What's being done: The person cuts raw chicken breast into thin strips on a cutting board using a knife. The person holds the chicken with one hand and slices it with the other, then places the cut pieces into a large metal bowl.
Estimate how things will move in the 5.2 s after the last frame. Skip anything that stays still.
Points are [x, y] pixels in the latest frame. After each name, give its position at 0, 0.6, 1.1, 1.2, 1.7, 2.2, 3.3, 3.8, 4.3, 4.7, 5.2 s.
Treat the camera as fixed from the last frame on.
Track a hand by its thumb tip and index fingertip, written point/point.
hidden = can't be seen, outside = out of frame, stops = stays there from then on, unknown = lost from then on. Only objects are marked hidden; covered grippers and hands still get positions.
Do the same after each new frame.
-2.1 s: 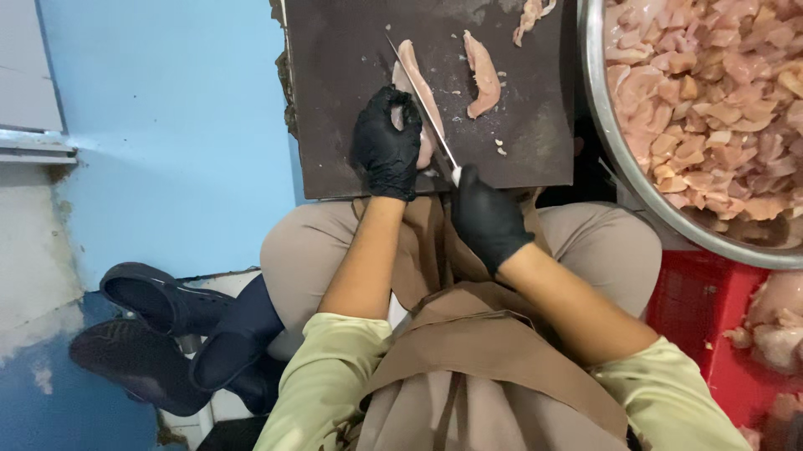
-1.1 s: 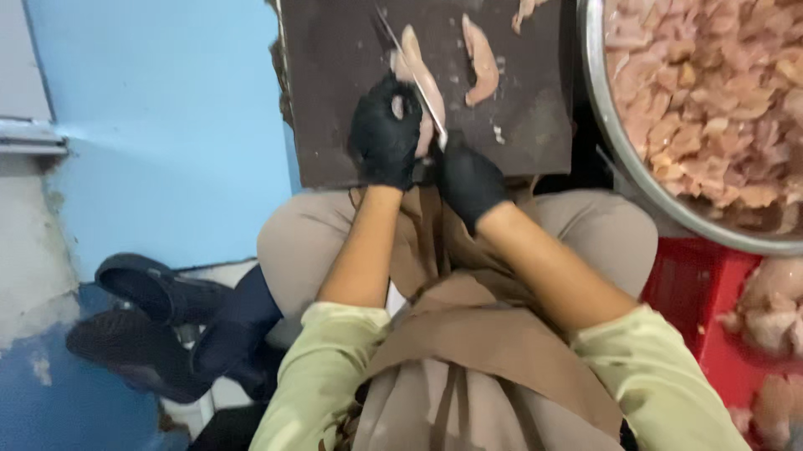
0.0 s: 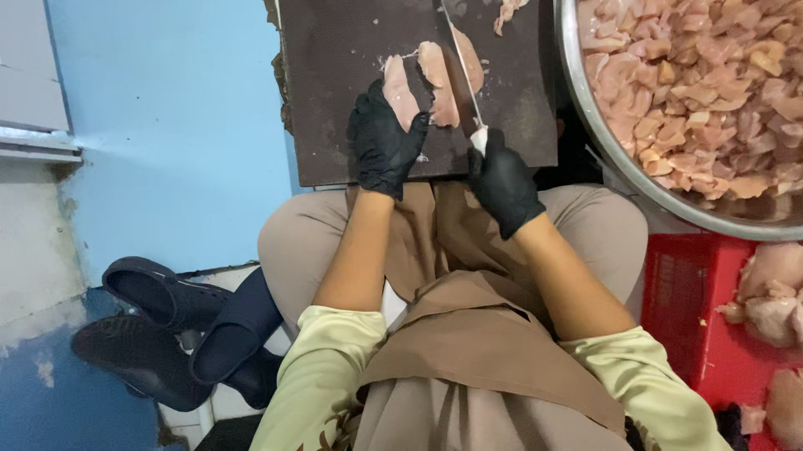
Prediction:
white-handled kitchen knife: [462, 85] [438, 100] [418, 104] [416, 100] [418, 117] [395, 87] [391, 82] [425, 86] [428, 123] [395, 89] [414, 119]
raw chicken breast: [400, 98] [375, 104] [396, 99] [394, 98] [392, 94] [391, 92] [393, 89] [403, 102] [400, 109] [381, 128] [393, 111]
left hand: [423, 115]/[383, 80] [378, 108]/[364, 80] [395, 112]/[383, 89] [400, 106]/[387, 90] [392, 103]/[385, 93] [393, 106]/[389, 95] [396, 105]/[390, 93] [399, 103]/[395, 95] [423, 122]/[386, 88] [399, 127]/[383, 103] [394, 119]/[380, 98]
right hand: [473, 153]/[487, 140] [461, 164]/[470, 154] [453, 178]/[465, 164] [454, 178]/[465, 163] [452, 188]/[466, 173] [427, 150]/[437, 140] [427, 148]/[436, 141] [447, 133]/[457, 123] [462, 181]/[470, 172] [425, 144]/[433, 136] [449, 191]/[463, 180]

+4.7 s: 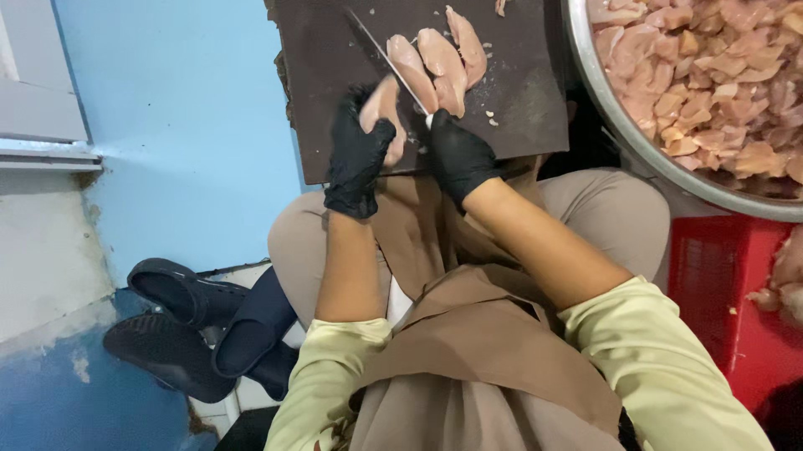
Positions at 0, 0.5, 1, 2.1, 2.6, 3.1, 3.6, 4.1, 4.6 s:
white-handled kitchen knife: [398, 78] [417, 108] [419, 120] [412, 113] [388, 87] [396, 88] [423, 85] [395, 64] [422, 93]
raw chicken breast: [383, 118] [396, 100] [396, 102] [390, 97] [393, 95] [393, 94] [397, 102] [405, 106] [406, 103]
left hand: [401, 116]/[385, 92] [397, 109]/[383, 88] [396, 112]/[378, 92] [393, 108]/[376, 89] [397, 107]/[377, 90] [400, 106]/[382, 90] [401, 113]/[387, 91] [414, 122]/[400, 108] [402, 110]/[392, 93]
right hand: [429, 134]/[438, 125] [453, 181]/[467, 170] [460, 188]/[473, 155] [454, 170]/[462, 159] [430, 139]/[433, 136] [433, 141]/[440, 133] [454, 147]/[461, 134] [425, 124]/[440, 106] [457, 171]/[468, 155]

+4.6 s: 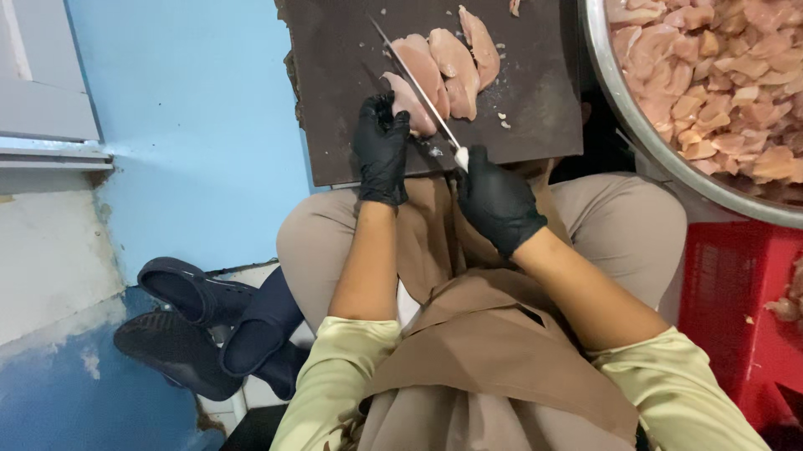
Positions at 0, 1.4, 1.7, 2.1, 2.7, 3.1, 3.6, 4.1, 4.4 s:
white-handled kitchen knife: [424, 96] [399, 89] [423, 119] [389, 84] [411, 97] [409, 84] [430, 102] [441, 104] [467, 92]
raw chicken breast: [409, 105] [404, 106] [404, 104] [403, 102] [410, 103] [409, 106] [389, 110] [354, 86] [387, 55]
left hand: [404, 113]/[394, 96] [403, 113]/[395, 98] [403, 113]/[393, 98] [402, 111]/[397, 99] [405, 106]/[400, 96] [425, 108]/[412, 106] [376, 110]/[369, 91] [347, 94]/[338, 82] [399, 51]/[391, 34]
right hand: [460, 175]/[472, 159] [442, 139]/[450, 130] [465, 171]/[475, 166] [435, 138]/[439, 128] [457, 157]/[464, 149] [443, 146]/[454, 128] [463, 153]/[467, 141] [475, 152]/[476, 131] [493, 139]/[486, 144]

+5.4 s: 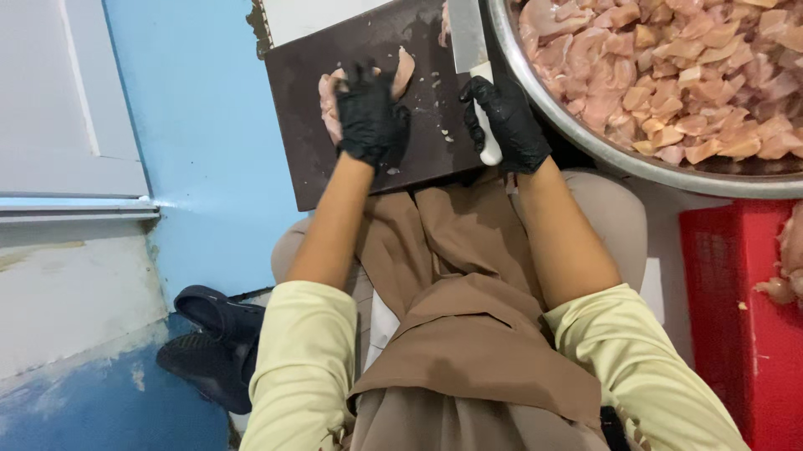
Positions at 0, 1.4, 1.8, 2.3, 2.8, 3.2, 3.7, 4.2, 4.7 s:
white-handled kitchen knife: [472, 53] [408, 113] [406, 119] [425, 98] [406, 118] [403, 114] [422, 115] [401, 104] [390, 110]
narrow tapered chicken strip: [401, 73] [406, 114] [401, 114] [402, 116] [406, 124] [407, 124] [403, 124] [399, 122] [403, 115]
left hand: [385, 103]/[384, 74] [396, 125]/[395, 108] [395, 122]/[392, 111] [400, 128]/[393, 120] [399, 134]/[395, 120] [401, 142]/[402, 126] [404, 126]/[399, 110] [390, 133]/[388, 120] [398, 136]/[394, 122]
right hand: [473, 87]/[466, 98] [448, 190]/[435, 144] [444, 189]/[428, 144] [448, 168]/[442, 119] [442, 193]/[432, 150] [443, 186]/[425, 140] [455, 182]/[444, 138] [432, 188]/[425, 144] [422, 180]/[409, 130]

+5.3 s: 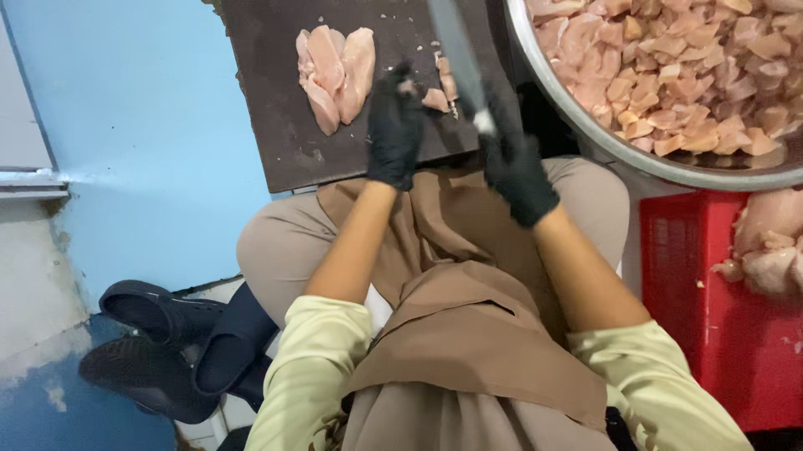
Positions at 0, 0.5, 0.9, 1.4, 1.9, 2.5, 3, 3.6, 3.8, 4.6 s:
white-handled kitchen knife: [465, 69] [554, 2] [542, 63] [539, 25] [518, 33] [430, 77] [413, 49] [434, 69] [415, 86] [428, 91]
wide chicken strip: [356, 71] [356, 71] [356, 71] [366, 62] [404, 94] [417, 84] [418, 73] [405, 93] stops
left hand: [411, 79]/[407, 61] [455, 56]/[455, 56] outside [390, 50]/[387, 50] [390, 112]/[385, 89] [412, 87]/[410, 70] [416, 97]/[414, 75] [392, 92]/[386, 75] [394, 94]/[393, 78] [391, 104]/[385, 83]
right hand: [483, 131]/[493, 90] [542, 66]/[569, 25] [538, 67]/[553, 30] [531, 84]/[560, 30] [516, 97]/[543, 53] [465, 161]/[460, 112] [436, 123]/[435, 73] [463, 160]/[460, 109] [456, 172]/[445, 126] [470, 174]/[463, 129]

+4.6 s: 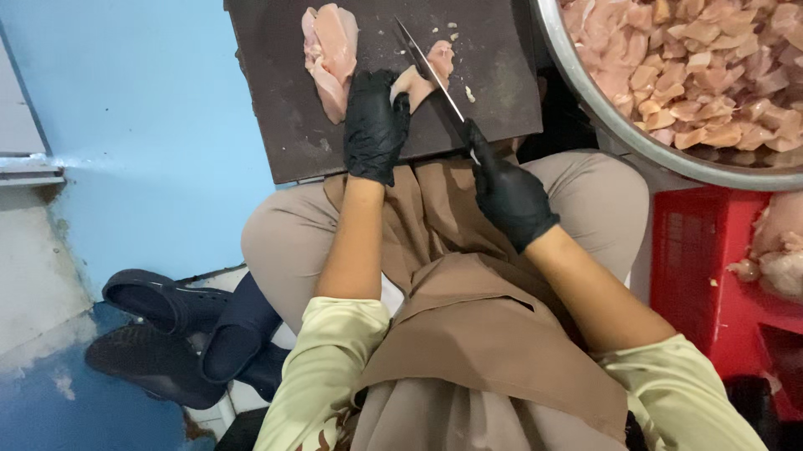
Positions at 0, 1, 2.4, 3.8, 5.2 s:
white-handled kitchen knife: [439, 84] [438, 86] [422, 98] [432, 86] [528, 20]
wide chicken strip: [413, 85] [423, 82] [413, 89] [411, 110] hidden
plump chicken strip: [334, 44] [334, 44] [334, 44] [334, 44] [353, 26]
left hand: [400, 97]/[393, 75] [414, 95]/[406, 68] [402, 99]/[397, 81] [414, 112]/[408, 97] [387, 46]/[354, 20]
right hand: [481, 170]/[475, 124] [481, 179]/[473, 130] [467, 188]/[456, 139] [463, 142]/[456, 103] [523, 94]/[540, 53]

